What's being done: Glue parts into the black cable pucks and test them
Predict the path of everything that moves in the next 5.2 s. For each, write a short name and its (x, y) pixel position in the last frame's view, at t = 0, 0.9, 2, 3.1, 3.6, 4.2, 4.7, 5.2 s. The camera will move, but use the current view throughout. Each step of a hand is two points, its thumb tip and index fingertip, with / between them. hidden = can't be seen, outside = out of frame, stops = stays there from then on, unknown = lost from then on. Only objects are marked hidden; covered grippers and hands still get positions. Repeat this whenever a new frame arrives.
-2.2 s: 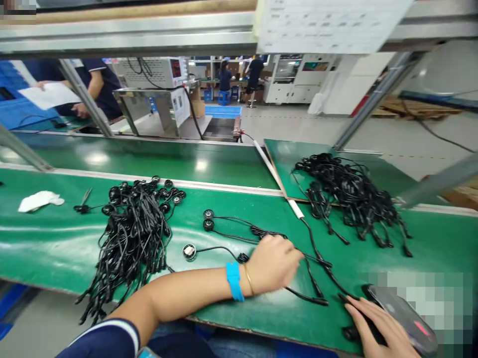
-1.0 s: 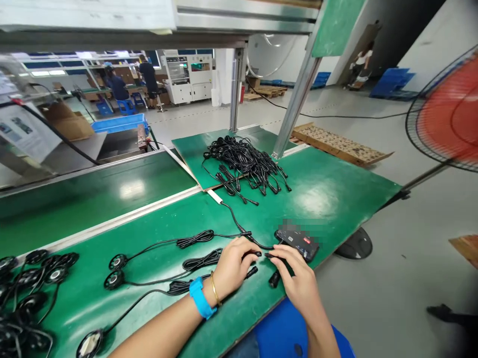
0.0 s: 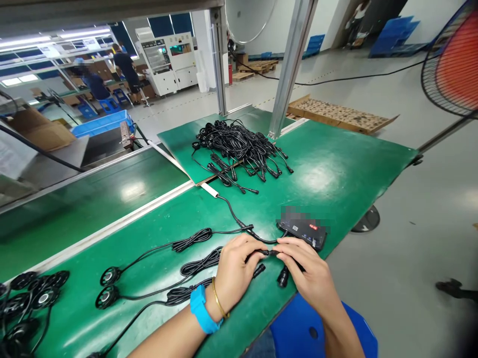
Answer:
black puck with bundled cable: (107, 296) (108, 299) (123, 295) (123, 295) (122, 293) (107, 328) (94, 349) outside

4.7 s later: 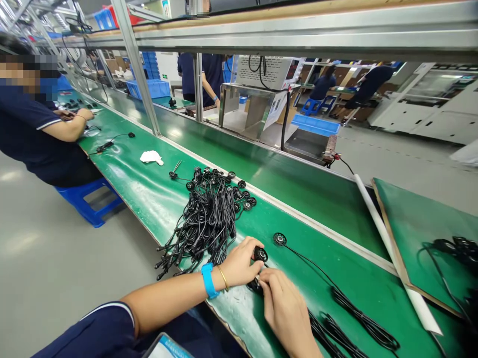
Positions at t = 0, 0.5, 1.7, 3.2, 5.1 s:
black puck with bundled cable: (260, 256) (256, 263) (267, 265) (263, 256) (258, 259)
small black part with cream top: (258, 279) (256, 281) (274, 269) (264, 259) (264, 259)
left hand: (258, 264)/(266, 248) (260, 301)/(259, 276) (269, 273)/(271, 256) (261, 260)/(259, 255) (253, 261)/(264, 248)
right hand: (265, 284)/(261, 286) (268, 287)/(262, 284) (279, 265)/(279, 267) (301, 282)/(297, 265) unknown

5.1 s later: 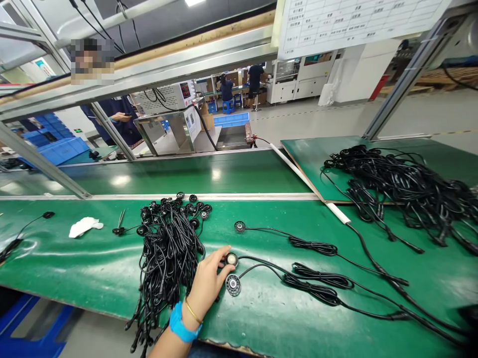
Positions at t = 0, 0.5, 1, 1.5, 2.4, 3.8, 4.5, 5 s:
small black part with cream top: (232, 259) (232, 259) (232, 259) hidden hidden (229, 266) (250, 243) (264, 229)
left hand: (230, 265)/(232, 248) (231, 266)/(232, 250) (231, 264)/(229, 244) (232, 261)/(224, 241) (233, 269)/(231, 270) (236, 275)/(231, 263) (237, 272)/(240, 270) (240, 241)/(239, 222)

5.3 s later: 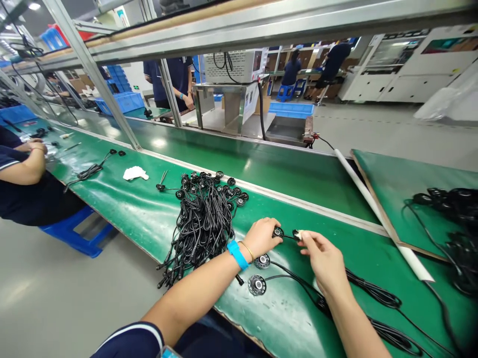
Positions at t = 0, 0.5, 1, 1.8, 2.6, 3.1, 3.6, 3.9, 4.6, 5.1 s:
black puck with bundled cable: (278, 233) (278, 232) (278, 233) (274, 236) (291, 236) (278, 230) (281, 230) (278, 229) (301, 236) (285, 231)
small black part with cream top: (298, 236) (287, 231) (286, 232) hidden hidden (272, 225) stops
left hand: (282, 240)/(282, 227) (283, 239)/(279, 220) (283, 239)/(278, 220) (280, 239)/(279, 228) (314, 240)/(308, 227) outside outside outside outside outside
right hand: (302, 232)/(299, 235) (285, 226)/(286, 230) (284, 227)/(285, 231) unknown

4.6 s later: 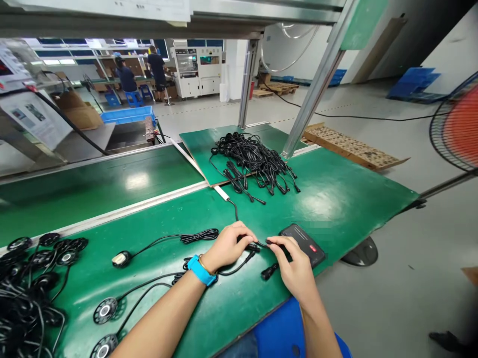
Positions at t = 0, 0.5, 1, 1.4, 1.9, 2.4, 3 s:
black puck with bundled cable: (122, 260) (124, 259) (125, 258) (128, 255) (136, 251) stops
left hand: (254, 237)/(259, 242) (258, 247)/(260, 246) stops
right hand: (274, 244)/(269, 242) (277, 249)/(274, 246) (278, 251)/(274, 247) (273, 252)/(270, 249) (272, 252)/(269, 249) stops

